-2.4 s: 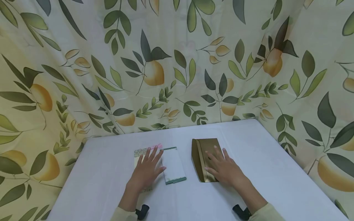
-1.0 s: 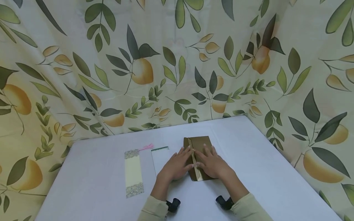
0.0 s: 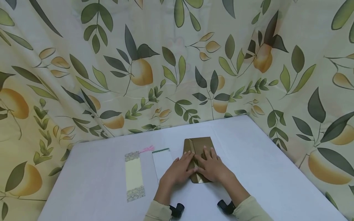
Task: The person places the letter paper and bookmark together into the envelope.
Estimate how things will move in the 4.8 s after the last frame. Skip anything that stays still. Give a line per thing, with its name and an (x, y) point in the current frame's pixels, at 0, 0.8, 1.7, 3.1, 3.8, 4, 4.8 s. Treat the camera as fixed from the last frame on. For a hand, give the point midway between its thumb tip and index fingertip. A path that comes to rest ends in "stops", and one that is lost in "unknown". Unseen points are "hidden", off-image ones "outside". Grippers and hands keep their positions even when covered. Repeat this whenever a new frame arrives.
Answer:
left hand: (201, 161) (199, 163) (198, 164) (193, 159) (178, 156) (174, 155) (163, 156)

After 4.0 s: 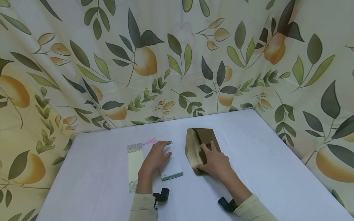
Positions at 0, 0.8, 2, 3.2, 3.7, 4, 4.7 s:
white letter paper with green borders: (171, 161) (170, 161) (171, 161) (171, 160) (171, 161) (170, 158) (169, 150)
left hand: (177, 148) (166, 150) (173, 155) (174, 152) (175, 152) (175, 151) (172, 146)

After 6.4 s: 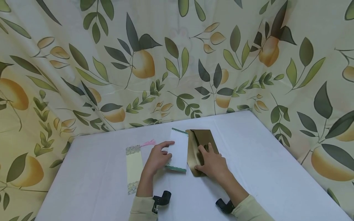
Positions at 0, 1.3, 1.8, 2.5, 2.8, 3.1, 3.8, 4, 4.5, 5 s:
white letter paper with green borders: (178, 150) (184, 149) (187, 150) (188, 149) (191, 150) (193, 151) (193, 149) stops
left hand: (179, 148) (185, 150) (188, 150) (191, 150) (193, 152) (197, 154) (196, 154) (196, 155) (198, 155) (202, 154)

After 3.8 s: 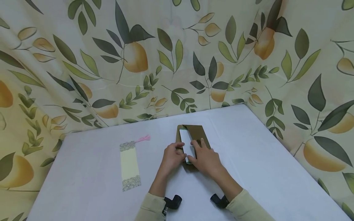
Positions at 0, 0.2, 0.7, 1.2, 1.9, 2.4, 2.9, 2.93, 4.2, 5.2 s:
left hand: (191, 150) (191, 150) (194, 150) (198, 149) (195, 147) (192, 147) (187, 148) (187, 148) (162, 142) (146, 143)

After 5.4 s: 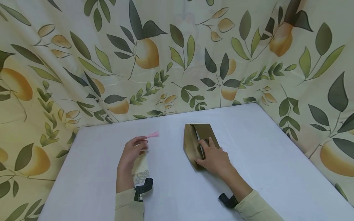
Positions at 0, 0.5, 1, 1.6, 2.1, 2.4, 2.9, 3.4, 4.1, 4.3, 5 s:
cream bookmark with pink tassel: (141, 162) (141, 162) (139, 160) (138, 160) (139, 159) (138, 160) (137, 158) (136, 154) (141, 152) (144, 151) (151, 150)
left hand: (153, 140) (142, 143) (137, 148) (140, 151) (145, 153) (145, 154) (142, 152) (141, 146) (147, 143) (149, 143) (156, 143)

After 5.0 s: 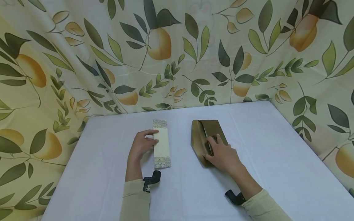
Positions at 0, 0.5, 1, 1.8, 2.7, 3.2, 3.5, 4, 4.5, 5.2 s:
cream bookmark with pink tassel: (161, 144) (168, 144) (174, 145) (180, 145) (189, 146) (191, 146) (192, 145) stops
left hand: (164, 137) (171, 137) (176, 139) (182, 139) (191, 140) (193, 140) stops

